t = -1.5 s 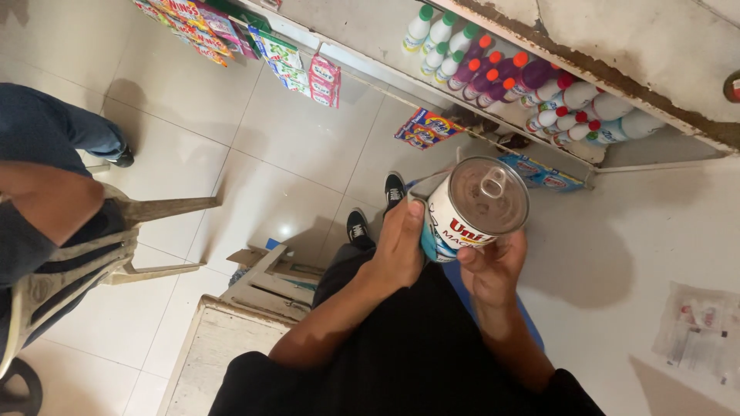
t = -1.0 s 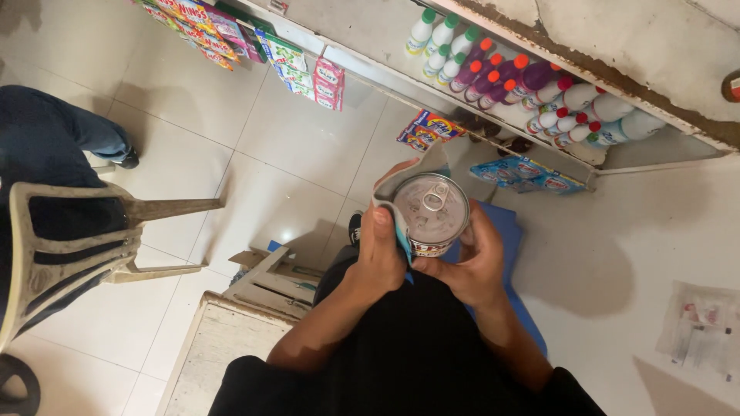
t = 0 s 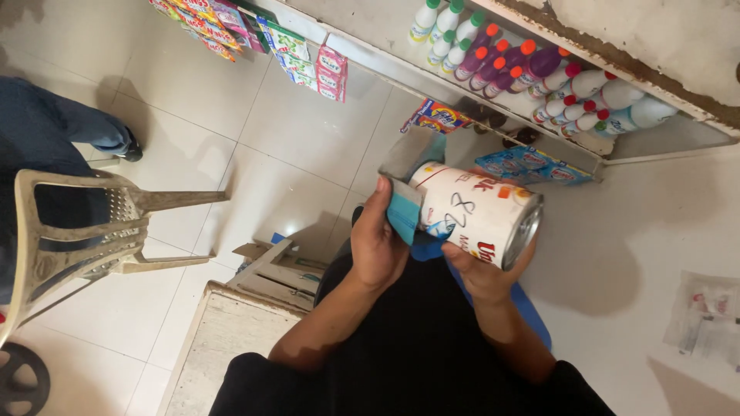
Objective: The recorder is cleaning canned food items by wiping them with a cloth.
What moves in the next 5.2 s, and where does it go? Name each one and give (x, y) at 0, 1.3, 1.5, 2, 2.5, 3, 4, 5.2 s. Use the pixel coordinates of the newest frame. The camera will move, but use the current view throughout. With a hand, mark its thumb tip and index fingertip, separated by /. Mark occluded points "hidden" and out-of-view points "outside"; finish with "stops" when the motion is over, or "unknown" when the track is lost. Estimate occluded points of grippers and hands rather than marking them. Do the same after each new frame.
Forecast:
Uni-Pak mackerel can: (476, 215) (512, 207) (502, 215) (493, 210) (483, 207) (476, 213) (453, 211) (465, 219)
blue and grey cloth: (408, 202) (417, 221) (422, 219) (402, 215) (390, 212) (384, 211) (373, 207) (428, 224)
left hand: (374, 176)/(419, 173) (398, 189)/(415, 229) (407, 185)/(423, 226) (387, 177)/(404, 222) (369, 182)/(387, 224) (366, 183)/(376, 218) (351, 177)/(368, 188) (409, 232)/(452, 195)
right hand: (441, 244)/(508, 181) (475, 233)/(549, 196) (455, 239)/(543, 193) (460, 239)/(536, 181) (447, 237)/(526, 179) (422, 239)/(512, 185) (409, 248)/(489, 181) (414, 233)/(459, 201)

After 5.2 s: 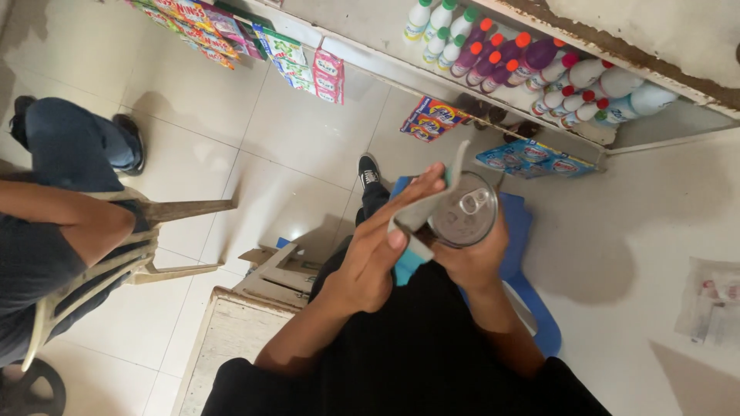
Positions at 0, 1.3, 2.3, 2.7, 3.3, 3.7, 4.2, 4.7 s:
Uni-Pak mackerel can: (464, 213) (448, 217) (452, 222) (458, 218) (452, 211) (459, 218) (464, 213) (452, 198)
blue and grey cloth: (423, 217) (445, 202) (445, 201) (449, 200) (454, 210) (447, 201) (448, 197) (459, 210)
left hand: (404, 226)/(446, 187) (441, 245)/(456, 201) (445, 230)/(461, 193) (445, 239)/(462, 200) (437, 235)/(454, 205) (441, 232)/(458, 193) (437, 219)/(449, 185) (447, 238)/(451, 212)
right hand: (413, 229)/(456, 196) (416, 219)/(447, 183) (413, 232)/(443, 198) (422, 224)/(452, 193) (416, 230)/(451, 185) (426, 224)/(458, 187) (431, 229)/(469, 179) (432, 228)/(463, 178)

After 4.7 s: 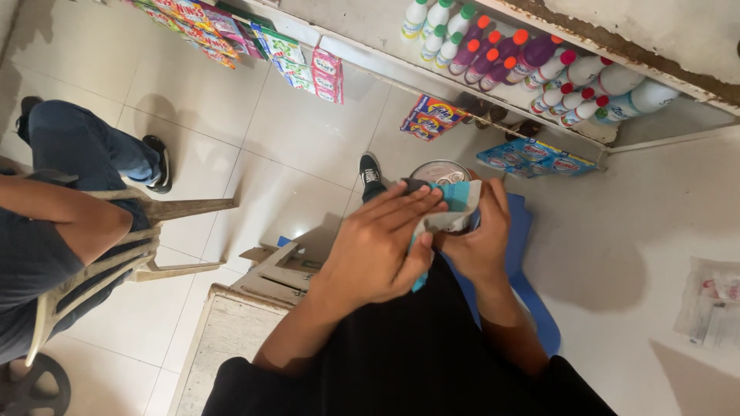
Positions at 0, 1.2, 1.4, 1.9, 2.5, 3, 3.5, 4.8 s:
Uni-Pak mackerel can: (443, 194) (473, 210) (458, 209) (441, 214) (432, 228) (451, 203) (442, 199) (436, 208)
blue and grey cloth: (445, 206) (386, 190) (395, 213) (407, 202) (406, 189) (397, 204) (387, 201) (384, 204)
left hand: (432, 233)/(437, 207) (344, 170)/(372, 179) (367, 165)/(412, 176) (394, 193)/(430, 159) (399, 220)/(421, 169) (395, 202)/(408, 243) (393, 204)/(411, 226) (394, 203)/(418, 216)
right hand: (423, 225)/(453, 174) (434, 243)/(491, 172) (422, 246)/(481, 180) (411, 245)/(455, 191) (417, 267)/(439, 202) (422, 243)/(461, 184) (408, 241)/(451, 185) (404, 246)/(444, 192)

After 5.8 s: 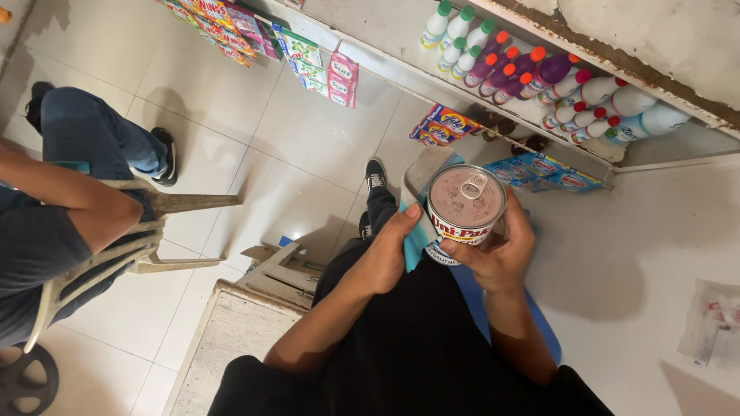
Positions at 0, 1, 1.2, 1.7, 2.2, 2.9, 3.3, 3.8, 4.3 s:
Uni-Pak mackerel can: (465, 211) (469, 214) (470, 215) (472, 213) (452, 231) (457, 224) (457, 235) (470, 233) (496, 215)
blue and grey cloth: (417, 203) (424, 205) (427, 205) (429, 205) (429, 181) (443, 203) (456, 210) (476, 210) (511, 183)
left hand: (428, 205)/(450, 209) (434, 208)/(458, 204) (436, 208)/(458, 211) (437, 206)/(458, 212) (424, 185)/(452, 193) (440, 215)/(446, 191) (452, 234)/(458, 204) (465, 232)/(473, 199) (506, 201)/(506, 175)
right hand: (436, 247)/(475, 194) (442, 246)/(478, 197) (445, 247)/(481, 199) (445, 246)/(481, 199) (420, 262)/(455, 216) (426, 245)/(463, 193) (425, 243)/(453, 208) (437, 250)/(467, 208) (461, 233)/(493, 190)

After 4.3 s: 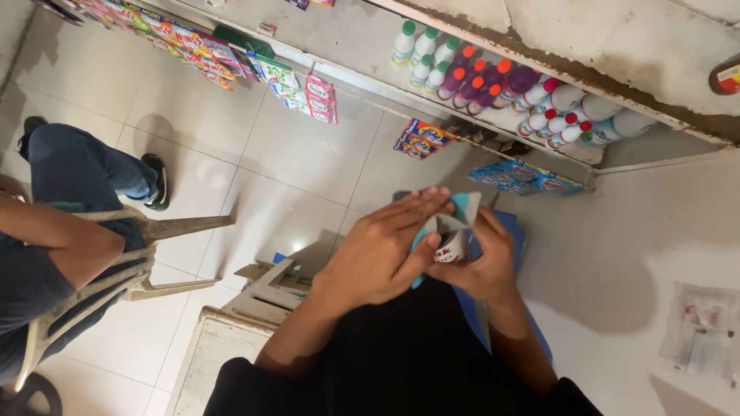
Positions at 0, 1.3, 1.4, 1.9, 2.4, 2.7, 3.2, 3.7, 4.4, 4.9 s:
Uni-Pak mackerel can: (449, 240) (496, 214) (501, 215) (456, 228) (405, 208) (424, 205) (444, 202) (470, 201) (488, 206) (492, 210)
blue and grey cloth: (445, 217) (498, 187) (499, 188) (445, 201) (396, 164) (405, 173) (423, 181) (459, 175) (487, 182) (488, 180)
left hand: (438, 237)/(443, 208) (499, 221)/(491, 199) (497, 220)/(490, 199) (459, 222)/(445, 221) (396, 190)/(385, 189) (395, 198)/(385, 199) (420, 209)/(407, 219) (458, 201)/(443, 210) (485, 208)/(471, 221) (484, 206)/(467, 217)
right hand: (416, 260)/(444, 216) (465, 236)/(494, 193) (471, 238)/(502, 190) (443, 247)/(468, 201) (376, 222)/(410, 184) (396, 221)/(434, 178) (417, 227)/(446, 173) (440, 225)/(470, 171) (461, 229)/(487, 184) (463, 235)/(493, 190)

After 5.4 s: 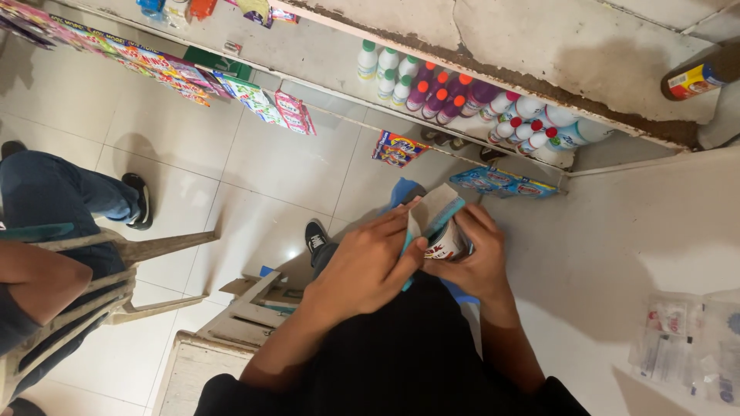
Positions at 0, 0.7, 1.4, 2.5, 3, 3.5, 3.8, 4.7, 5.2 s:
Uni-Pak mackerel can: (442, 237) (451, 229) (450, 234) (451, 227) (445, 231) (443, 238) (446, 240) (457, 232) (456, 226)
left hand: (428, 247)/(416, 245) (433, 254)/(426, 245) (445, 248)/(434, 235) (438, 251)/(424, 233) (428, 235)/(416, 239) (428, 229)/(415, 234) (433, 225)/(420, 226) (443, 239)/(432, 228) (439, 237)/(421, 214)
right hand: (412, 263)/(439, 218) (417, 252)/(446, 208) (419, 248)/(440, 215) (420, 244)/(444, 205) (418, 235)/(443, 223) (412, 263)/(442, 221) (416, 258)/(444, 218) (425, 243)/(450, 210) (422, 242)/(451, 195)

